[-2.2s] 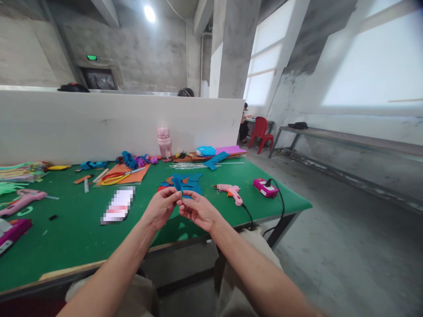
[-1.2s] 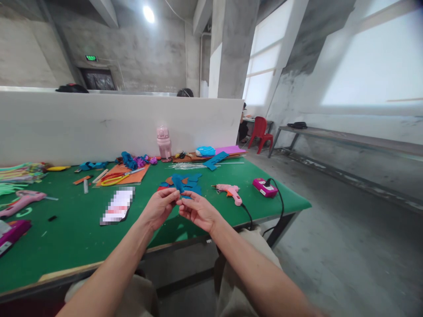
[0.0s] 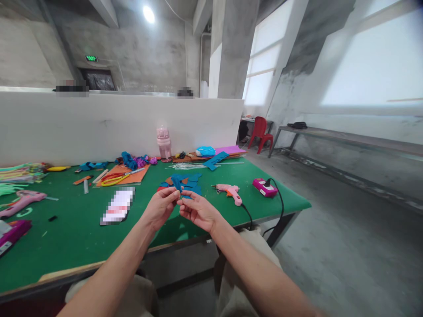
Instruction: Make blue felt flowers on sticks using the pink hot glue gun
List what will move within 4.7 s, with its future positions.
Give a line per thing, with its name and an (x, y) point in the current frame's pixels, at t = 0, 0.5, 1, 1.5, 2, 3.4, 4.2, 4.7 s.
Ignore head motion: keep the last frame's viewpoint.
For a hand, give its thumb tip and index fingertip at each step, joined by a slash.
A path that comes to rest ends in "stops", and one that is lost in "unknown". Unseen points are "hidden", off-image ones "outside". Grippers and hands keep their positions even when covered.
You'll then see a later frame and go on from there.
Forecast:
blue felt flower on a stick: (177, 184) (177, 185) (176, 185) (185, 191) (184, 188) (180, 187) (179, 188) (175, 186)
left hand: (181, 192)/(179, 194) (181, 192)/(178, 197) (181, 193)/(177, 194) (187, 200)/(185, 192) (187, 198)/(185, 194) (182, 194)/(180, 190) (183, 196)/(181, 192) (179, 193)/(175, 191)
right hand: (183, 200)/(182, 194) (182, 200)/(181, 193) (181, 200)/(180, 194) (184, 199)/(180, 199) (182, 202)/(179, 204) (185, 202)/(183, 203) (184, 202)/(182, 205) (208, 186)/(205, 189)

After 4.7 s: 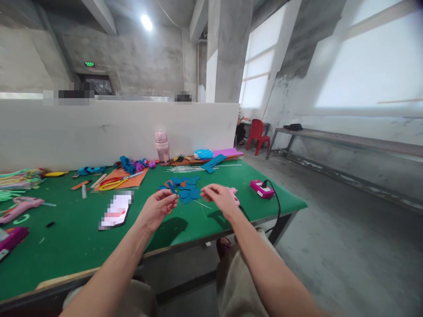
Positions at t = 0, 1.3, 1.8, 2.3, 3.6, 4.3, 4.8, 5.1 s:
pink hot glue gun: (232, 193) (219, 186) (206, 182) (194, 190) stops
right hand: (205, 189)/(202, 192) (223, 191)/(223, 193) (209, 189)/(205, 188) (199, 200)/(195, 191) (199, 202)/(194, 185) stops

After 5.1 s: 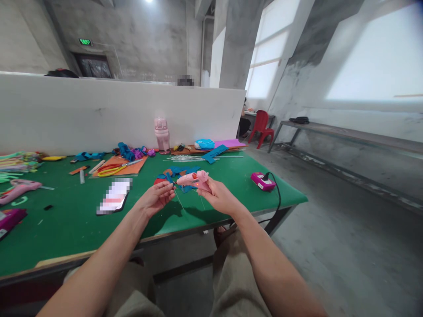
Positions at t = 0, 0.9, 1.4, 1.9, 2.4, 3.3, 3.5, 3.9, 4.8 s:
pink hot glue gun: (196, 179) (196, 179) (196, 179) (196, 179) (204, 175) (217, 183) (220, 185) stops
right hand: (199, 191)/(194, 174) (199, 191)/(195, 175) (200, 190)/(194, 174) (199, 191)/(193, 174) (206, 182)/(202, 175) (213, 176)/(215, 179) (182, 191)/(183, 184) (180, 188)/(180, 185) (179, 189)/(176, 186)

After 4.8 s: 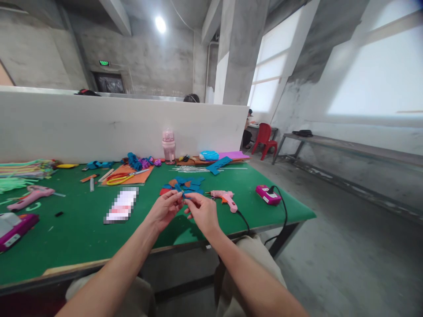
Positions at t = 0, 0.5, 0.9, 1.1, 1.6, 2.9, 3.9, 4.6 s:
blue felt flower on a stick: (180, 192) (178, 190) (175, 188) (180, 192) (186, 191) (189, 194) (186, 190) (185, 191)
left hand: (182, 194)/(179, 195) (181, 194)/(177, 196) (178, 193)/(176, 192) (181, 196)/(179, 196) (185, 198)/(187, 197) (191, 204)/(191, 202) (183, 194)/(187, 198) (188, 198)/(189, 202)
right hand: (186, 200)/(183, 196) (188, 203)/(183, 195) (192, 195)/(186, 194) (188, 199)/(183, 202) (187, 199)/(184, 202) (185, 204)/(181, 211) (187, 205)/(179, 209) (185, 206)/(177, 211)

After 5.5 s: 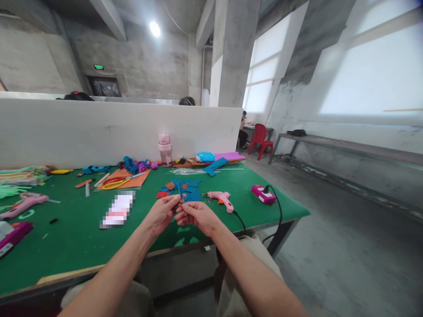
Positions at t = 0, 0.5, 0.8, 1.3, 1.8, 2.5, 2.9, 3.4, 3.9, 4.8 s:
blue felt flower on a stick: (180, 192) (179, 192) (178, 192) (180, 193) (178, 192) (179, 193) (182, 199) (189, 206) (188, 207) (162, 186)
left hand: (180, 196)/(183, 199) (182, 199)/(185, 203) (182, 198)/(181, 205) (183, 200)/(184, 196) (182, 198)/(181, 202) (184, 200)/(184, 199) (182, 202)/(184, 199) (185, 206)/(190, 204) (188, 208)/(191, 206) (174, 194)/(172, 195)
right hand: (184, 205)/(177, 212) (183, 207)/(177, 214) (182, 207)/(176, 214) (183, 203)/(177, 207) (181, 206)/(177, 211) (182, 205)/(175, 211) (197, 194)/(195, 196) (195, 204)/(191, 202) (197, 198)/(194, 200) (191, 198)/(195, 197)

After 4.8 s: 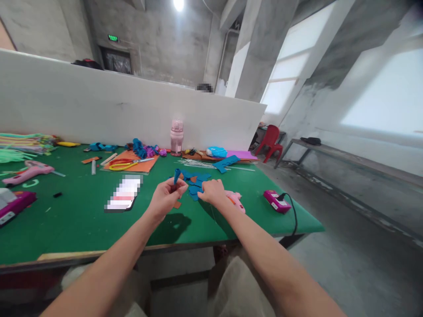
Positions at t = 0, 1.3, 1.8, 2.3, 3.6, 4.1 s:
blue felt flower on a stick: (176, 177) (168, 177) (173, 184) (177, 187) (183, 185) (184, 186)
left hand: (189, 187)/(186, 188) (177, 184)/(175, 186) (181, 190)/(179, 193) (183, 194)/(183, 197) (196, 200)/(191, 200) (194, 202)/(190, 204)
right hand: (200, 193)/(204, 192) (216, 163)/(215, 165) (217, 164)/(216, 165) (203, 180)/(199, 176) (199, 204)/(199, 206) (240, 195)/(242, 196)

